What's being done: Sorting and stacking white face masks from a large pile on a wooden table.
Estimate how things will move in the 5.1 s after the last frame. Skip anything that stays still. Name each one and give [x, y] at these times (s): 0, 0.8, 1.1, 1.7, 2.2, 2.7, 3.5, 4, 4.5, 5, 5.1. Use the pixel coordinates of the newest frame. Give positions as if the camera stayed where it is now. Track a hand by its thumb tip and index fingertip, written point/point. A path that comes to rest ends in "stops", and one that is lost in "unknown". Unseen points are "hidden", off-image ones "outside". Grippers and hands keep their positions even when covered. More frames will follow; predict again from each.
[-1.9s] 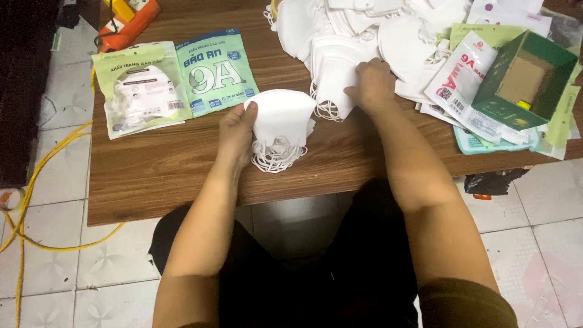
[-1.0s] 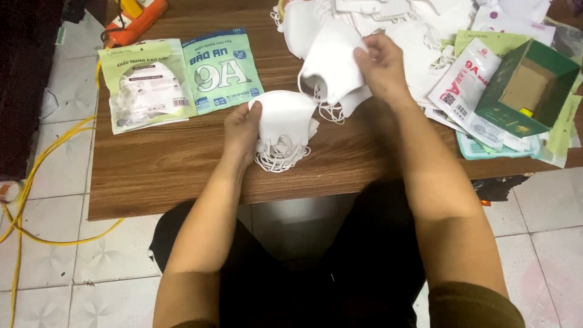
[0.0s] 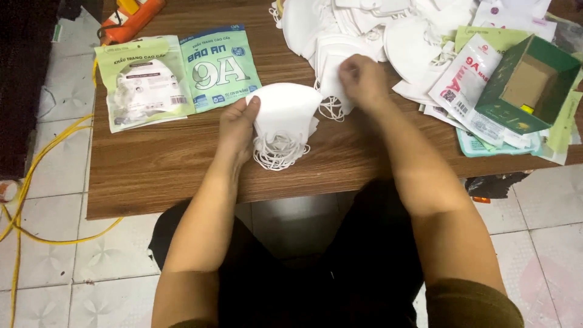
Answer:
stack of white face masks: [283, 114] [283, 118] [275, 129] [286, 121] [286, 119] [289, 120] [286, 124] stops
white face mask: [338, 77] [333, 68] [303, 90] [289, 114] hidden hidden hidden hidden hidden hidden hidden
white face mask: hidden hidden hidden hidden [346, 70] [343, 76] [340, 67] [291, 116] hidden hidden hidden
white face mask: hidden hidden hidden hidden hidden hidden hidden [344, 72] [344, 72] [339, 66] [334, 61]
left hand: [258, 99]/[264, 96] [258, 101]/[265, 97] [259, 101]/[267, 99] [270, 105]/[274, 100] [271, 106]/[273, 95] [273, 116]/[258, 78] [269, 116]/[275, 108] [273, 106]/[276, 108] [270, 109]/[276, 108] [271, 112]/[276, 113] [268, 110]/[270, 109]
right hand: [342, 70]/[342, 71] [352, 58]/[356, 55] [315, 84]/[311, 77] [299, 108]/[301, 104] [297, 114]/[299, 101] [355, 75]/[363, 62] [358, 59]/[362, 58] [300, 109]/[301, 107] [349, 82]/[362, 59] [359, 58]/[361, 56] [355, 54]/[357, 52]

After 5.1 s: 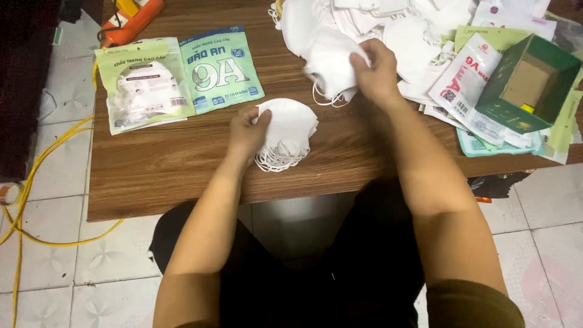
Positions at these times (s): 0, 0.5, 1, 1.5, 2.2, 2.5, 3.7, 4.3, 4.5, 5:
stack of white face masks: [286, 127] [286, 124] [289, 121] [281, 113] [277, 115] [281, 114] [278, 113] [279, 112] [278, 114] [274, 118]
white face mask: [333, 62] [293, 114] [291, 114] hidden hidden hidden hidden hidden hidden hidden
white face mask: hidden hidden [345, 62] [341, 67] [316, 61] [284, 103] hidden hidden hidden hidden
white face mask: hidden hidden hidden hidden hidden hidden [341, 64] [338, 66] [335, 68] [303, 74]
left hand: [269, 111]/[270, 110] [264, 102]/[272, 100] [266, 104]/[275, 100] [250, 98]/[259, 94] stops
right hand: [354, 54]/[357, 53] [305, 103]/[306, 99] [302, 98]/[302, 95] [352, 78]/[370, 57] [340, 60]/[341, 54] [306, 93]/[307, 91] [351, 73]/[375, 47] [364, 68]/[372, 40] [359, 64]/[359, 60] [333, 67]/[331, 63]

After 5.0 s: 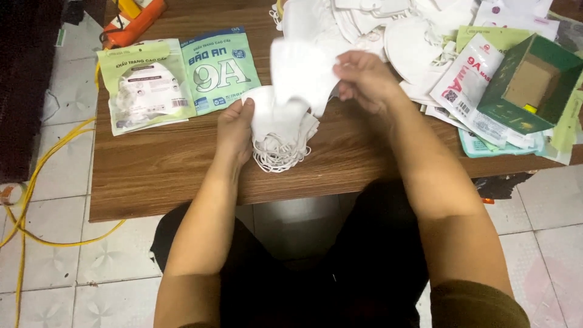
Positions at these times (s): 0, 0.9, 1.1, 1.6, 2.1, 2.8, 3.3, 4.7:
white face mask: hidden [338, 60] [338, 60] [331, 70] [330, 71] [288, 104] [287, 109] hidden
white face mask: hidden hidden hidden hidden hidden hidden [336, 60] [329, 71]
right hand: [334, 68]/[332, 64] [318, 80]/[322, 82] [343, 76]/[364, 49] [347, 69]/[351, 57] [355, 62]/[358, 69] [311, 86]/[312, 85] [306, 94]/[306, 92] [345, 71]/[351, 67]

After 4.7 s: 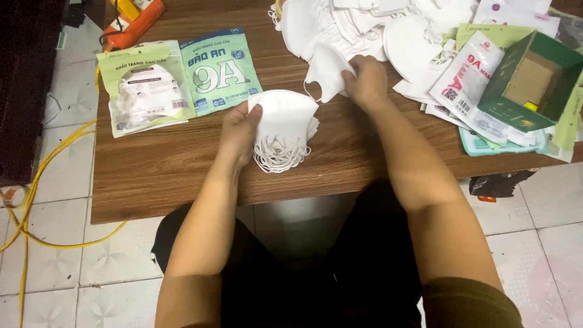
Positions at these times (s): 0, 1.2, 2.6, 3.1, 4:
stack of white face masks: [282, 118] [245, 89] [285, 100] [270, 126] [242, 101]
bundle of white face masks: hidden [285, 138] [335, 54] [321, 71] [299, 84]
left hand: [260, 107]/[267, 99] [217, 85]/[223, 78] [263, 88]/[264, 85] [251, 115]/[258, 106] [236, 89]/[238, 86]
right hand: [345, 71]/[351, 67] [300, 89]/[310, 86] [349, 54]/[355, 37] [332, 75]/[340, 65] [320, 58]/[325, 56]

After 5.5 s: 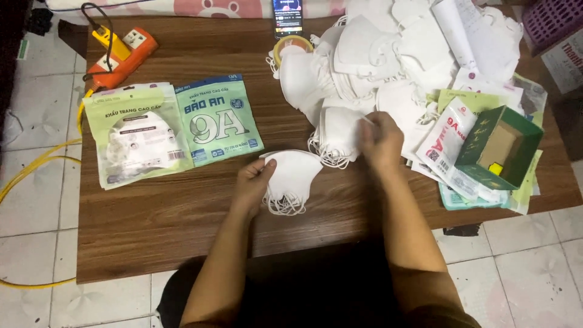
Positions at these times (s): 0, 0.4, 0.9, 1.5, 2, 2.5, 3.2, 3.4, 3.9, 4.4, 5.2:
stack of white face masks: [292, 176] [280, 177] [292, 177] [294, 178] [294, 181] [289, 176] [291, 179] [292, 176] [289, 174] [280, 172] [291, 179]
white face mask: [343, 130] [309, 165] [296, 173] hidden hidden hidden hidden hidden hidden hidden hidden
white face mask: hidden hidden [342, 126] [342, 126] [340, 132] [338, 136] [295, 175] hidden hidden hidden hidden
white face mask: hidden hidden hidden hidden hidden hidden hidden [345, 123] [339, 129] [333, 143] [295, 176]
left hand: [275, 162]/[279, 161] [267, 160]/[274, 162] [275, 164]/[280, 164] [276, 165]/[282, 165] [279, 168]/[283, 166] [269, 160]/[277, 159] [275, 164]/[279, 160] [272, 163]/[277, 160] [265, 160]/[272, 157] [255, 157]/[262, 153] [277, 165]/[281, 160]
right hand: [363, 124]/[366, 120] [319, 148]/[324, 145] [308, 158]/[311, 155] [344, 131]/[359, 112] [350, 139]/[364, 121] [350, 128]/[353, 121] [301, 165]/[302, 157] [312, 150]/[316, 141] [345, 137]/[358, 112] [342, 135]/[347, 127] [300, 164]/[301, 157]

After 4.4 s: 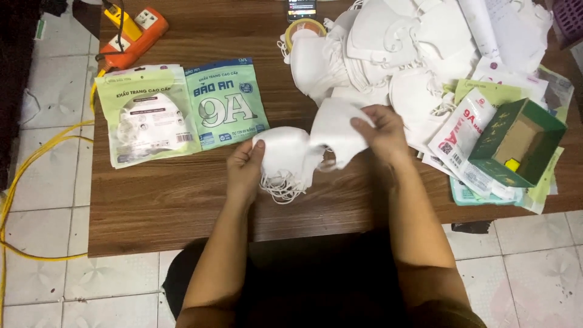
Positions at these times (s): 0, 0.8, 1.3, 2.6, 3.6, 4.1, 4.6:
stack of white face masks: [285, 158] [296, 166] stops
white face mask: [340, 130] [300, 163] hidden hidden hidden hidden hidden
white face mask: hidden [352, 114] [352, 114] [347, 123] [301, 162] hidden hidden
white face mask: hidden hidden hidden hidden [354, 114] [354, 114] [347, 127]
left hand: [260, 142]/[267, 138] [283, 151]/[287, 146] [271, 146]/[277, 142] [273, 147]/[278, 144] stops
right hand: [350, 122]/[355, 115] [306, 151]/[308, 144] [353, 125]/[371, 101] [364, 117]/[364, 107] [308, 146]/[312, 141] [351, 123]/[363, 102] [357, 117]/[360, 111]

